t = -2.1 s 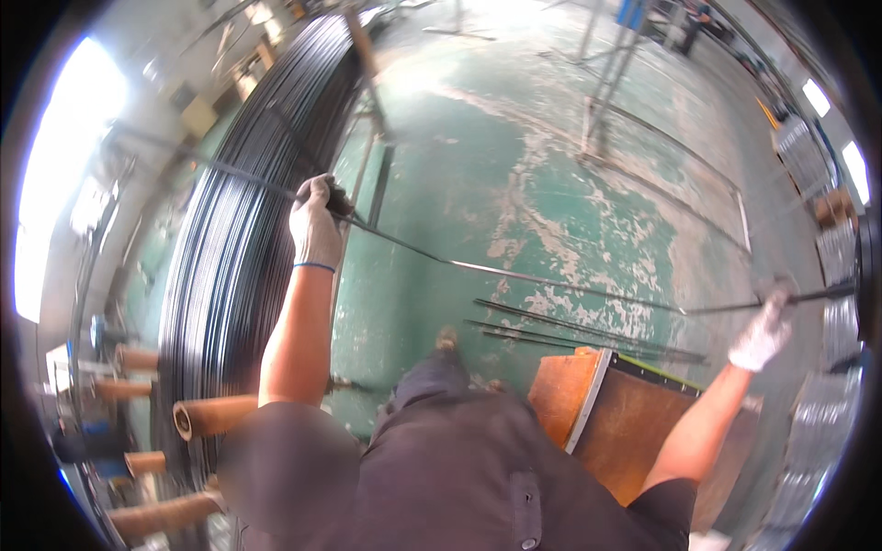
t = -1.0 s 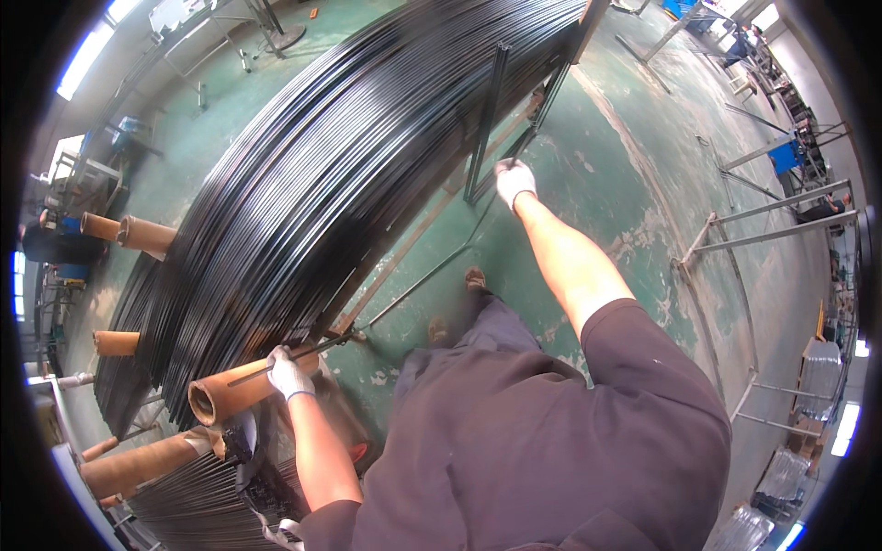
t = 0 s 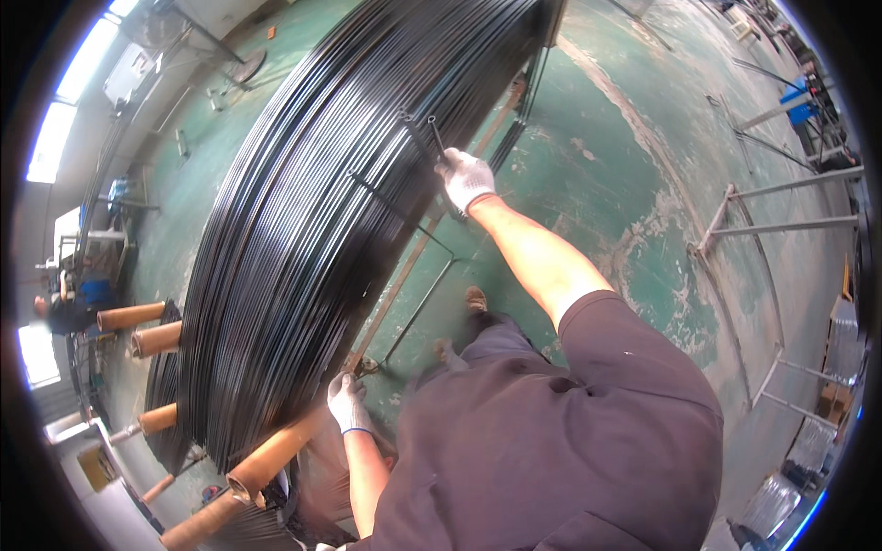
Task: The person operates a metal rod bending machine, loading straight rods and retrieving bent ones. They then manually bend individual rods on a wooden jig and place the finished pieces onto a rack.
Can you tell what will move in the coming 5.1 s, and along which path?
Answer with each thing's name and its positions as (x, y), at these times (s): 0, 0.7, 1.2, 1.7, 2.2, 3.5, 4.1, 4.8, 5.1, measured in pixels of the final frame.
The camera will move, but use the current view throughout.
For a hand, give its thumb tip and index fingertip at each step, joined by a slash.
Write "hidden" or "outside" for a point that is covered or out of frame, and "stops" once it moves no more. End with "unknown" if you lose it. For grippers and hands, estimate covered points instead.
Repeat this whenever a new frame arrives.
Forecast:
U-shaped bent metal rod: (499, 154) (527, 352) outside outside outside (506, 522) stops
left hand: (345, 377)/(348, 374) (447, 326)/(444, 300) (518, 474)/(516, 462) outside (645, 544)/(654, 538) (560, 506)/(561, 507) (563, 506)/(562, 504) (553, 506)/(561, 506) (556, 507)/(561, 506)
right hand: (439, 168)/(443, 161) (659, 260)/(662, 255) unknown

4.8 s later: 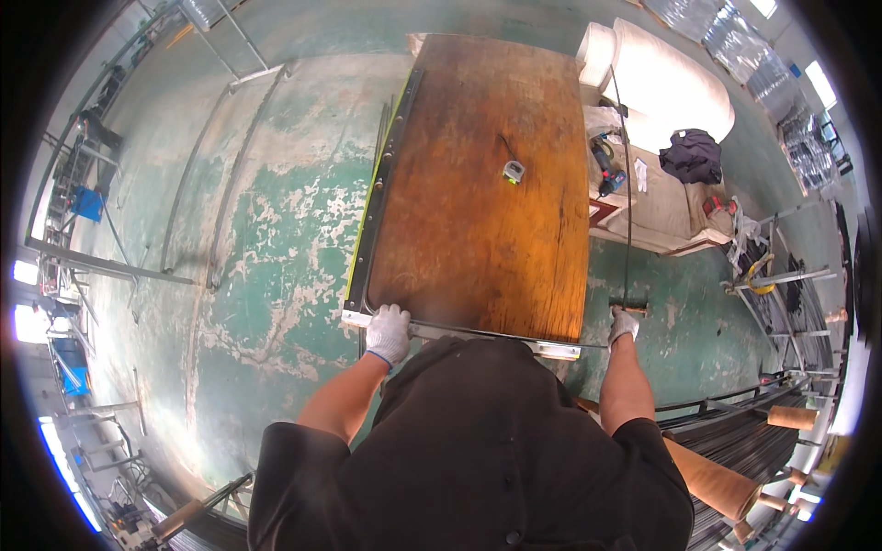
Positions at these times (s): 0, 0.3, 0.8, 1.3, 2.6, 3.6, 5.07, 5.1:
U-shaped bent metal rod: (485, 333) (485, 334) (488, 335) (487, 332) (512, 337) (285, 284) (495, 333) (494, 334)
left hand: (408, 333)/(403, 322) (406, 331)/(403, 323) (409, 331)/(404, 322) (411, 329)/(404, 322) (426, 332)/(425, 318) (112, 273)/(136, 207) (409, 322)/(407, 319) (407, 322)/(405, 319)
right hand: (614, 307)/(614, 309) (612, 308)/(612, 309) (616, 304)/(615, 309) (615, 305)/(614, 310) (669, 303)/(660, 297) (475, 248)/(468, 256) (614, 314)/(612, 314) (613, 314)/(610, 315)

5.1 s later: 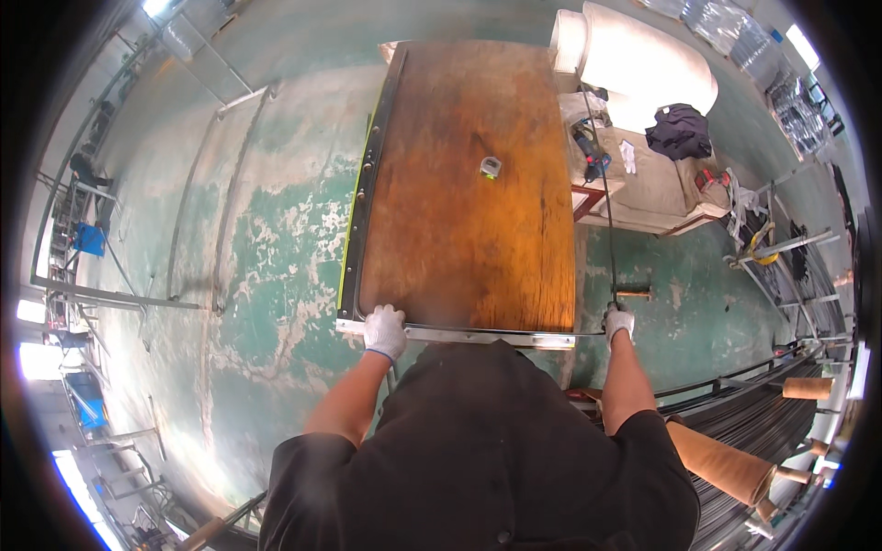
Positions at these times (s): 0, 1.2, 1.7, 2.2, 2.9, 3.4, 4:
left hand: (401, 325)/(399, 323) (403, 331)/(401, 325) (404, 332)/(402, 325) (403, 330)/(401, 325) (405, 329)/(402, 325) (404, 330)/(401, 325) (366, 287)/(357, 285)
right hand: (612, 301)/(609, 302) (614, 291)/(613, 300) (613, 291)/(610, 299) (616, 294)/(615, 301) (612, 293)/(614, 301) (611, 293)/(611, 302) (651, 291)/(639, 308)

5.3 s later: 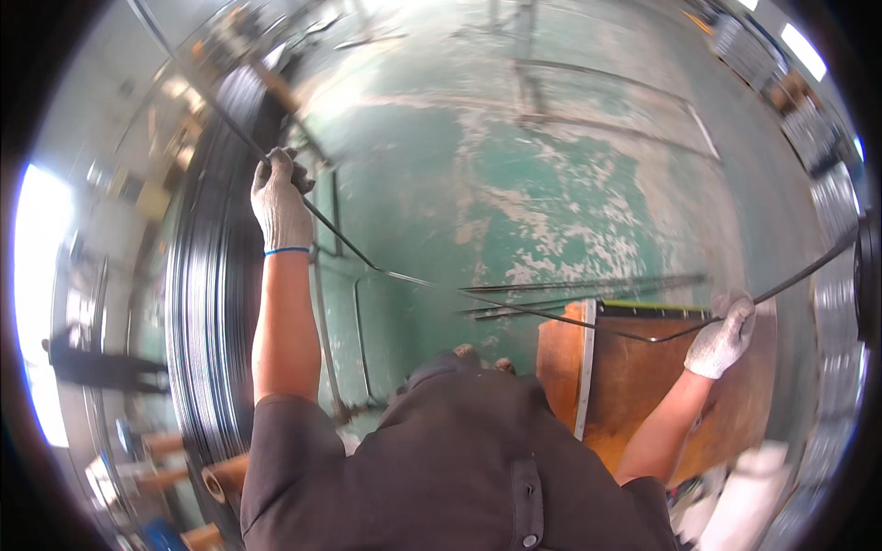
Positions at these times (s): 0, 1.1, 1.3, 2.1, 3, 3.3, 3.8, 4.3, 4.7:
U-shaped bent metal rod: (517, 309) (365, 332) stops
U-shaped bent metal rod: hidden hidden hidden hidden hidden hidden (268, 189) (269, 168) (271, 150)
left hand: (279, 152)/(295, 156) (276, 453)/(281, 450) (276, 457)/(285, 458) (285, 468)/(290, 468) (277, 459)/(285, 462) (294, 461)/(300, 463) (307, 401)/(312, 404) (286, 346)/(289, 350) (292, 268)/(284, 266)
right hand: (751, 303)/(733, 294) (297, 228)/(305, 227) (279, 238)/(286, 237) (255, 246)/(261, 243) (258, 244)/(266, 237) (258, 244)/(265, 235) (248, 208)/(254, 198) (277, 183)/(278, 182) (286, 114)/(287, 114)

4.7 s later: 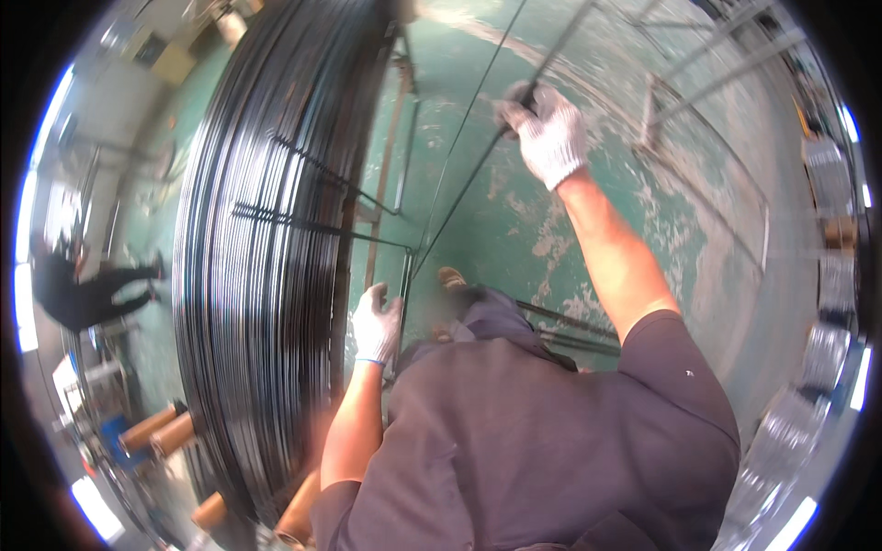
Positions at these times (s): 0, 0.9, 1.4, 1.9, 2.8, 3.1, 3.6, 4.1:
U-shaped bent metal rod: (452, 152) (592, 513) (632, 542) (653, 513) (568, 496) (564, 484) (570, 481) (568, 475)
left hand: (399, 301)/(383, 287) outside/(603, 548) (735, 546)/(735, 532) outside/(745, 538) (673, 442)/(683, 433) (622, 447)/(632, 442) (610, 451)/(609, 450) (608, 448)/(613, 446)
right hand: (508, 106)/(508, 105) (676, 467)/(683, 479) (619, 518)/(621, 521) (636, 503)/(635, 505) outside/(531, 547) (535, 543)/(526, 540) (528, 532)/(530, 531) (517, 529)/(517, 526)

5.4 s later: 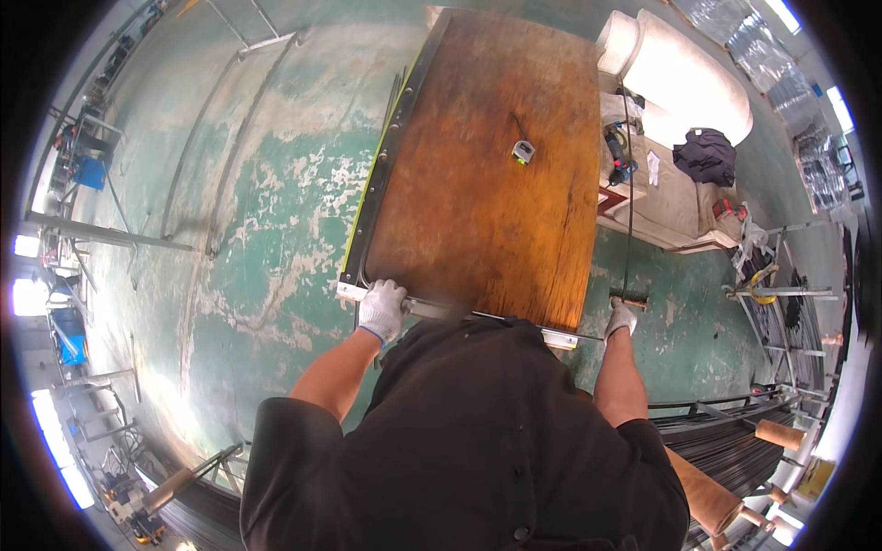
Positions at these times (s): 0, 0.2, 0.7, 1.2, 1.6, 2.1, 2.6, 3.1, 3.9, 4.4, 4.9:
U-shaped bent metal rod: (485, 315) (486, 315) (501, 319) (556, 199) (286, 164) (453, 275) (492, 306) (487, 317) stops
left hand: (407, 308)/(402, 299) (406, 308)/(402, 299) (428, 306)/(423, 295) (531, 216)/(538, 202) (315, 121)/(355, 89) (329, 243)/(331, 235) (390, 276)/(388, 267) (399, 297)/(397, 296) (401, 310)/(397, 298) stops
right hand: (615, 295)/(616, 302) (617, 296)/(617, 303) (651, 305)/(644, 307) (630, 195)/(631, 162) (462, 223)/(463, 233) (613, 244)/(608, 249) (629, 292)/(628, 295) (621, 308)/(619, 309) (618, 298)/(615, 303) stops

